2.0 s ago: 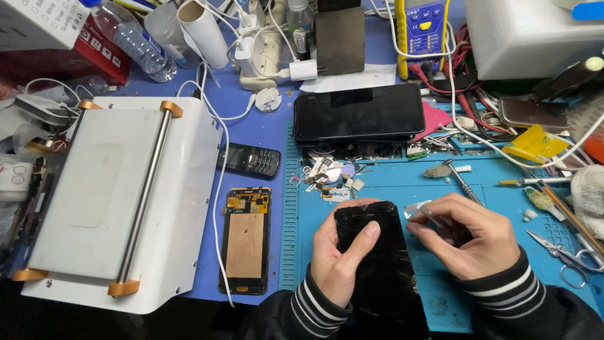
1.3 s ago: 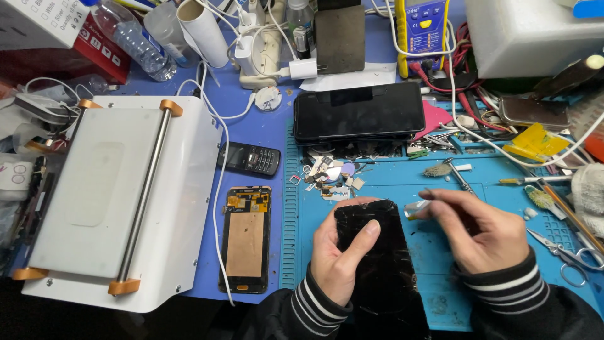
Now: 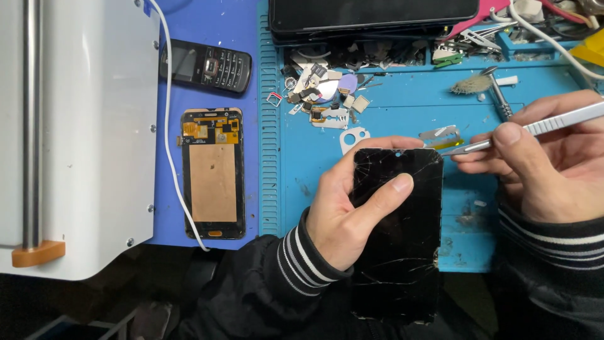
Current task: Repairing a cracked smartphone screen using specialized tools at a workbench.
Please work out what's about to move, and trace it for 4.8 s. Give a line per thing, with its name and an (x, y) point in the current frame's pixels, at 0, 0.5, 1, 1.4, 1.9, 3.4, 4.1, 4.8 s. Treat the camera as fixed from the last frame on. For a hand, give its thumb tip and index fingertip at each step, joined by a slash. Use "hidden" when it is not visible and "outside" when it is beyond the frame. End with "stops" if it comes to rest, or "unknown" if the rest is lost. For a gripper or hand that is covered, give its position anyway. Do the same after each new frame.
cracked black smartphone screen: (396, 235) (397, 234) (396, 233) (397, 222) (409, 229) (408, 248) (393, 255) (397, 229)
metal scalpel: (533, 129) (532, 125) (533, 137) (531, 138) (533, 140) (532, 137) (521, 134) (548, 121)
left hand: (405, 185)/(417, 148) (406, 185)/(416, 148) (404, 184)/(416, 147) (413, 189)/(420, 150) (420, 200)/(419, 184) (417, 205)/(419, 184) (404, 198)/(413, 187) (405, 190)/(414, 177)
right hand: (510, 128)/(528, 113) (519, 127)/(549, 109) (495, 136)/(518, 125) (487, 137)/(514, 132) (487, 137)/(517, 131) (481, 136)/(511, 134) (471, 149)/(486, 143) (467, 152)/(476, 138)

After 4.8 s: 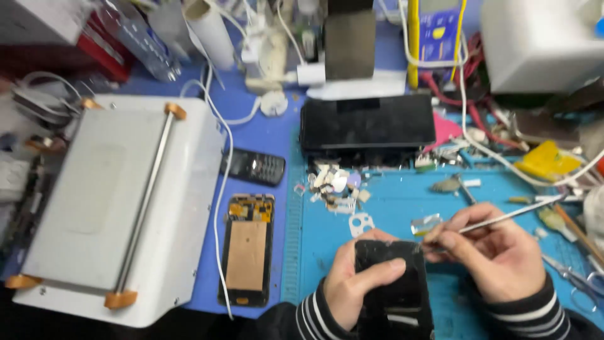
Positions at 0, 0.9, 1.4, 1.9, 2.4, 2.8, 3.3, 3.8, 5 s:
cracked black smartphone screen: (393, 300) (400, 298) (403, 297) (391, 283) (395, 288) (393, 288) (399, 291) (397, 303) (393, 306)
metal scalpel: (500, 218) (506, 283) (501, 293) (483, 278) (478, 279) (506, 259) (516, 222) (504, 224) (487, 228)
left hand: (395, 266)/(403, 257) (402, 262)/(407, 250) (405, 264)/(407, 241) (369, 237)/(365, 212) (373, 240)/(370, 217) (375, 240)/(374, 220) (386, 243)/(386, 224) (392, 256)/(393, 237) (397, 267)/(406, 249)
right hand: (447, 240)/(452, 229) (419, 262)/(434, 252) (421, 261)/(439, 253) (420, 256)/(426, 245) (415, 265)/(417, 251) (431, 253)/(441, 244) (440, 239)/(457, 227) (459, 224)/(487, 217) (457, 229)/(472, 218)

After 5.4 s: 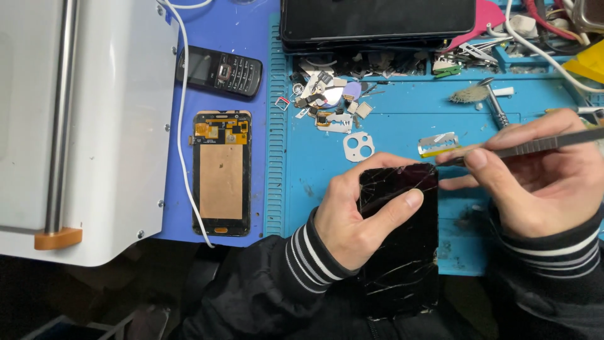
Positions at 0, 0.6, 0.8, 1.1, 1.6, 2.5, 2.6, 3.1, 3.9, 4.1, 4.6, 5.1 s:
cracked black smartphone screen: (399, 241) (398, 258) (398, 260) (401, 255) (402, 236) (403, 264) (410, 262) (402, 244) stops
metal scalpel: (533, 146) (528, 136) (525, 136) (528, 137) (534, 143) (530, 151) (531, 149) (523, 145) (507, 173) (498, 100) (539, 123) (538, 132)
left hand: (414, 199)/(423, 177) (408, 197)/(404, 194) (407, 198)/(408, 189) (411, 195)/(408, 191) (417, 204)/(410, 192) (416, 212)/(420, 198) (420, 209)/(420, 196) (411, 196)/(407, 182) (402, 186)/(399, 172) (405, 187)/(403, 176) (411, 192)/(406, 181) (411, 192)/(408, 180)
right hand: (475, 152)/(503, 139) (475, 158)/(494, 139) (475, 158)/(493, 141) (477, 156)/(488, 143) (477, 155)/(498, 149) (481, 154)/(511, 149) (484, 150)/(509, 147) (463, 137)/(502, 134) (430, 171)/(441, 162) (447, 147)/(464, 151) (476, 138)/(487, 139) (474, 140)/(484, 139)

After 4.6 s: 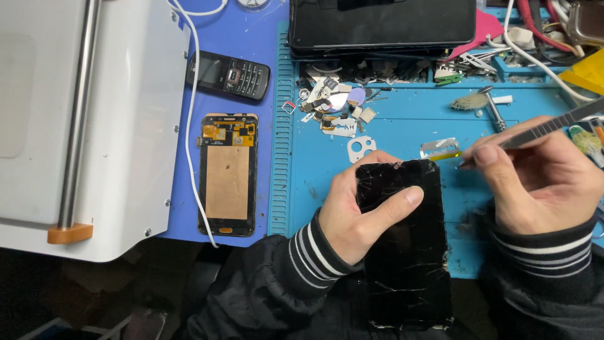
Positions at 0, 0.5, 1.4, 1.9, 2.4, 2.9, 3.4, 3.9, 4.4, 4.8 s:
cracked black smartphone screen: (405, 245) (404, 246) (407, 250) (409, 252) (409, 252) (406, 247) (383, 214) (397, 227) (401, 232) (401, 236)
metal scalpel: (538, 132) (536, 141) (536, 162) (537, 165) (531, 176) (539, 162) (495, 192) (509, 178) (554, 179) (541, 187)
left hand: (414, 195)/(409, 185) (414, 195)/(411, 184) (419, 204)/(419, 189) (421, 207)/(422, 194) (419, 203)/(415, 194) (415, 199)/(410, 186) (362, 160)/(362, 145) (395, 182)/(391, 164) (404, 186)/(400, 174) (409, 190)/(404, 178)
right hand: (478, 146)/(487, 147) (476, 148)/(485, 147) (466, 166)/(504, 159) (465, 169)/(499, 161) (461, 167)/(501, 167) (486, 148)/(527, 140) (425, 185)/(440, 183) (432, 174)/(453, 170) (504, 168)/(511, 158) (481, 178)/(498, 156)

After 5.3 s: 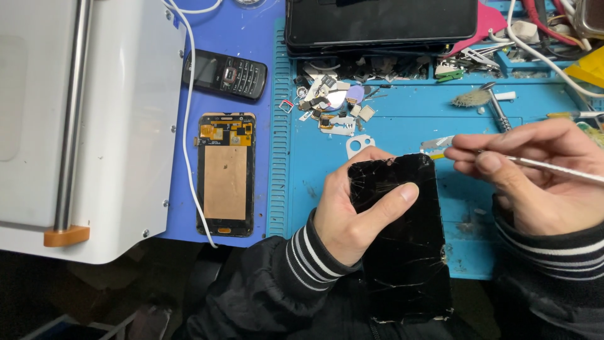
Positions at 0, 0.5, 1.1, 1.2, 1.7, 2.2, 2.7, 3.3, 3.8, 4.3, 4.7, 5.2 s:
cracked black smartphone screen: (401, 238) (401, 246) (402, 244) (404, 240) (408, 240) (402, 250) (402, 262) (401, 256) (402, 250) (403, 258) stops
metal scalpel: (538, 165) (538, 141) (534, 149) (539, 148) (539, 150) (532, 155) (534, 160) (522, 135) (521, 141) (521, 135) stops
left hand: (408, 192)/(405, 177) (410, 197)/(414, 166) (411, 196)/(415, 167) (411, 194)/(413, 165) (414, 195)/(414, 166) (412, 200)/(415, 175) (418, 211)/(426, 189) (418, 208)/(425, 182) (416, 206)/(422, 180) (418, 209)/(419, 187) stops
right hand: (486, 155)/(505, 143) (490, 146)/(513, 123) (502, 144)/(528, 130) (500, 145)/(521, 137) (500, 144)/(524, 139) (488, 157)/(513, 148) (499, 163)/(515, 152) (490, 150)/(527, 99) (491, 151)/(524, 113) (480, 153)/(505, 127) (478, 156)/(500, 129) (478, 155)/(499, 132)

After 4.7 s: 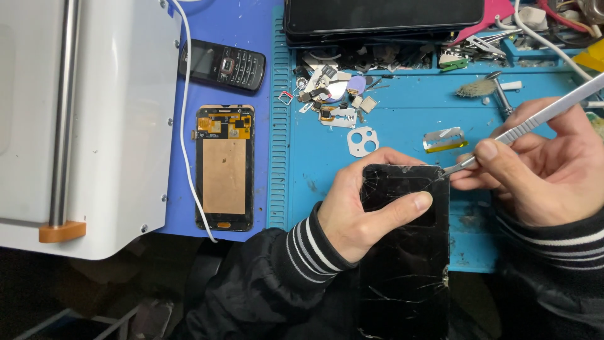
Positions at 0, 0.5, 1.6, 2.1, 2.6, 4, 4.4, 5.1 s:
cracked black smartphone screen: (405, 255) (407, 252) (406, 228) (411, 239) (415, 229) (411, 237) (414, 241) (398, 246)
metal scalpel: (527, 127) (528, 126) (497, 264) (557, 166) (489, 185) outside outside (544, 134)
left hand: (420, 204)/(423, 181) (421, 203)/(422, 178) (414, 186)/(412, 159) (417, 188)/(419, 160) (433, 210)/(433, 177) (419, 189)/(419, 158) (423, 192)/(422, 161) (409, 200)/(421, 162)
right hand: (486, 147)/(510, 119) (486, 146)/(509, 122) (429, 196)/(452, 184) (505, 134)/(531, 136) (441, 187)/(442, 167) outside/(546, 95) outside/(574, 116) (571, 134)/(529, 111)

